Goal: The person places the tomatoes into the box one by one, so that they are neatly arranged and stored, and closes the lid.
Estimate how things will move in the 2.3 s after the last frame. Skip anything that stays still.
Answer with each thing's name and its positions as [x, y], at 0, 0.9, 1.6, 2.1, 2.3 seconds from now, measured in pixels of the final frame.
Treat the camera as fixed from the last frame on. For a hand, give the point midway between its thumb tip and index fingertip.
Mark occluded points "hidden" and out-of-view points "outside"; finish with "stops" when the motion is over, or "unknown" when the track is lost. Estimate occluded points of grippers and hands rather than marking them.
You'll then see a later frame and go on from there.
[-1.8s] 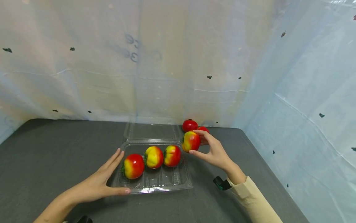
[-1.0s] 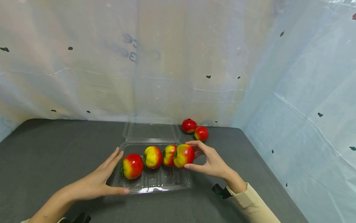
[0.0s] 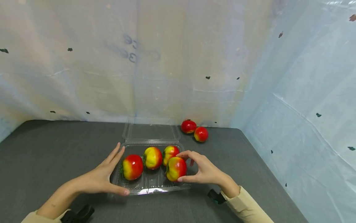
right hand: [176, 169] [174, 174] [177, 162] [181, 155] [183, 149]

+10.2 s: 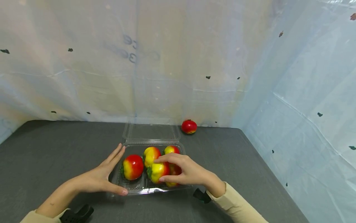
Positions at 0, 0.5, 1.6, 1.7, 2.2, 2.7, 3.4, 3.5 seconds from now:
right hand: [155, 173] [151, 176] [164, 159] [165, 158] [171, 151] [176, 146] [180, 143] [181, 143]

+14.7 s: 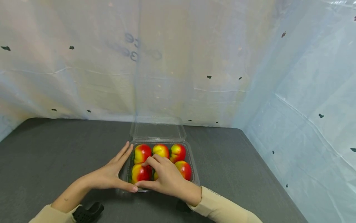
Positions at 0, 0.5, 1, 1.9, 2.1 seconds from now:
right hand: [137, 178] [140, 173] [151, 164] [174, 148] [176, 146]

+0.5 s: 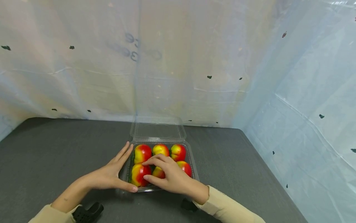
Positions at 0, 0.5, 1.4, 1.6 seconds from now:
right hand: [140, 174] [151, 164] [174, 148] [177, 146]

